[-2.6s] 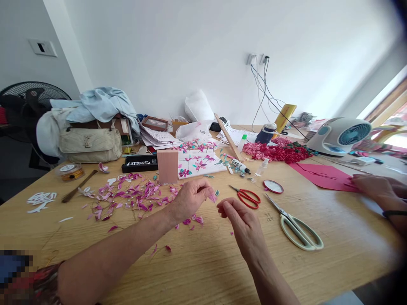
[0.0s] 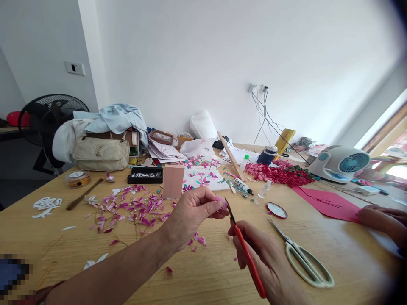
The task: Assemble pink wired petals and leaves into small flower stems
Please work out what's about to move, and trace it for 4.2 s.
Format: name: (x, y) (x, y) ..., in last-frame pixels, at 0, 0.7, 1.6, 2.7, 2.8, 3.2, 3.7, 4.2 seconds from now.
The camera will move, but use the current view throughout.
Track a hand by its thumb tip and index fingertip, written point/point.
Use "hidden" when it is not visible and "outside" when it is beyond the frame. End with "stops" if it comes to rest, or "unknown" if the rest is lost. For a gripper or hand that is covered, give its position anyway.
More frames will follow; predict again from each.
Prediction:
pink wired petal: (222, 203) (223, 207) (224, 208) (226, 212) (225, 212) (226, 216) (227, 219) (227, 221)
left hand: (228, 201)/(220, 205) (230, 205)/(222, 210) (227, 206)/(224, 211) (230, 211)/(225, 215) (232, 214)/(226, 216) (236, 218)/(228, 221) (233, 219)/(226, 221) (234, 223)/(227, 224)
right hand: (233, 231)/(238, 252) (235, 237)/(238, 257) (235, 236)/(238, 254) (238, 243)/(236, 258) (239, 242)/(238, 260) (238, 241)/(237, 259) (240, 244)/(239, 264) (237, 243)/(234, 260)

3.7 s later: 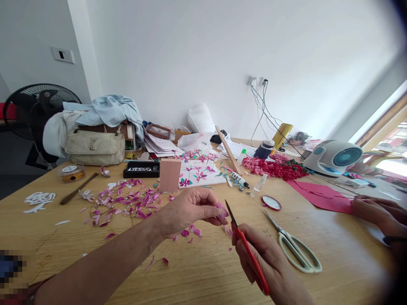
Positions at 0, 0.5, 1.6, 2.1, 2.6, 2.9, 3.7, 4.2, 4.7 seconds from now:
red-handled scissors: (245, 247) (244, 250) (246, 202) (245, 224) (238, 242) (238, 243) (240, 248) (238, 246) (246, 239)
pink wired petal: (223, 212) (222, 214) (221, 209) (221, 201) (220, 204) (220, 204) (217, 205) stops
left hand: (228, 212)/(222, 214) (230, 215)/(222, 217) (223, 204)/(223, 216) (226, 201)/(219, 206) (225, 200)/(217, 206) (226, 202)/(217, 207) (221, 203)/(216, 206) (225, 205)/(217, 209) (224, 206)/(216, 210)
right hand: (235, 235)/(234, 254) (232, 235)/(229, 251) (224, 204)/(231, 201) (235, 214)/(227, 216) (226, 227)/(221, 240) (226, 229)/(222, 242) (227, 232)/(226, 250) (226, 231)/(228, 250) (233, 227)/(233, 244)

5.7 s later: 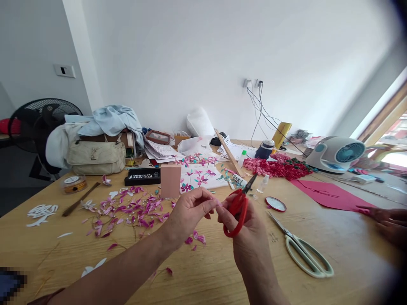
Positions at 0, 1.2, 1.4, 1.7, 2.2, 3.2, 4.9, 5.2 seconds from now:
red-handled scissors: (240, 207) (225, 239) (225, 239) (229, 243) (228, 243) (242, 249) (252, 219) (252, 219)
pink wired petal: (217, 202) (215, 204) (215, 204) (214, 203) (216, 208) (220, 215) (224, 231) (225, 220)
left hand: (219, 199)/(217, 205) (216, 195)/(213, 202) (217, 197)/(214, 203) (217, 195)/(214, 202) (219, 199)/(215, 207) (225, 207)/(220, 214) (222, 230)/(220, 231) (225, 201)/(225, 218)
right hand: (220, 203)/(228, 202) (216, 226)/(215, 238) (216, 227)/(218, 244) (220, 230)/(217, 246) (218, 227)/(218, 246) (229, 233)/(226, 247) unknown

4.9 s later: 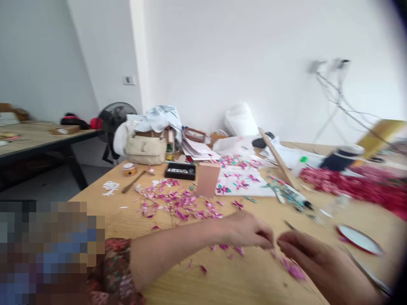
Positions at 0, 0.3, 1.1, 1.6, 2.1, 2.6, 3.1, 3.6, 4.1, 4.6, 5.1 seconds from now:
pink wired petal: (275, 252) (278, 240) (299, 251) (297, 270) hidden hidden hidden hidden hidden hidden hidden
pale pink wired petal: hidden hidden hidden hidden (233, 242) (236, 227) (249, 202) (252, 207) (254, 204) (256, 208) (254, 205)
left hand: (272, 250)/(269, 250) (282, 217)/(278, 237) (299, 232)/(296, 242) (238, 220)/(238, 227) (260, 209)/(264, 214) (252, 207)/(254, 213) (252, 203)/(248, 205) (251, 206)/(249, 212) (258, 205)/(247, 212) (261, 209)/(250, 215) (255, 209)/(253, 212)

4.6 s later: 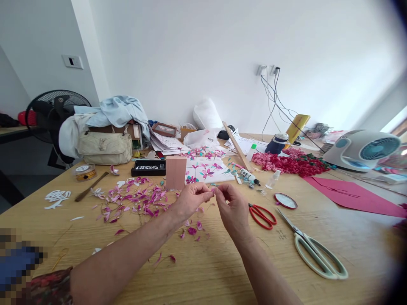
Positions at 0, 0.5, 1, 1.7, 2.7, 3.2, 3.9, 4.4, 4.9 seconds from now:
pale pink wired petal: (214, 191) (213, 189) (211, 190) (208, 194) (207, 193) (238, 229) hidden hidden hidden
small pink wired petal: hidden hidden hidden hidden hidden hidden (195, 210) (205, 201) (205, 192)
left hand: (217, 191)/(209, 199) (214, 193)/(213, 196) (213, 187)/(211, 190) (208, 188)/(205, 197) (208, 187)/(204, 196) (212, 187)/(210, 193) (201, 170)/(197, 183) (204, 178)/(202, 187) (208, 187)/(205, 193)
right hand: (216, 189)/(217, 196) (216, 191)/(215, 198) (211, 189)/(212, 192) (207, 193)/(210, 197) (206, 194)/(208, 198) (248, 224)/(249, 229) (204, 208)/(208, 211) (207, 198)/(210, 205) (207, 193)/(206, 200)

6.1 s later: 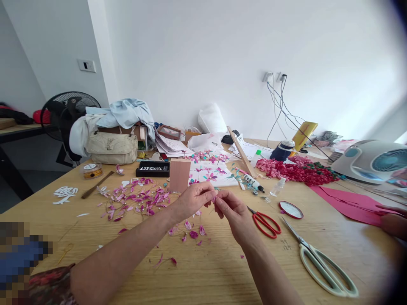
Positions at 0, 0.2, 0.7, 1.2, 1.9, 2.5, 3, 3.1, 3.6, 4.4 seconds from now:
red-handled scissors: (264, 222) (264, 222) (264, 222) (264, 222) (264, 222) (263, 212) (246, 230) (246, 230) (246, 231) (247, 238)
small pink wired petal: (215, 194) (214, 196) (211, 195) (211, 196) (214, 191) (219, 189) (223, 192) (223, 193) (224, 196) (223, 201)
left hand: (218, 191)/(214, 202) (216, 193)/(212, 202) (211, 187)/(210, 199) (213, 192)/(207, 202) (215, 187)/(214, 191) (222, 189)/(222, 193) (226, 194)/(224, 196) (227, 195)/(224, 196) (229, 199)/(226, 202) (228, 204)/(227, 206)
right hand: (216, 198)/(215, 203) (213, 199)/(213, 204) (212, 197)/(213, 203) (211, 197)/(213, 203) (251, 204)/(250, 205) (264, 219)/(262, 218) (233, 228)/(228, 220) (232, 227)/(226, 221) (234, 222)/(230, 228) (232, 227)/(251, 243)

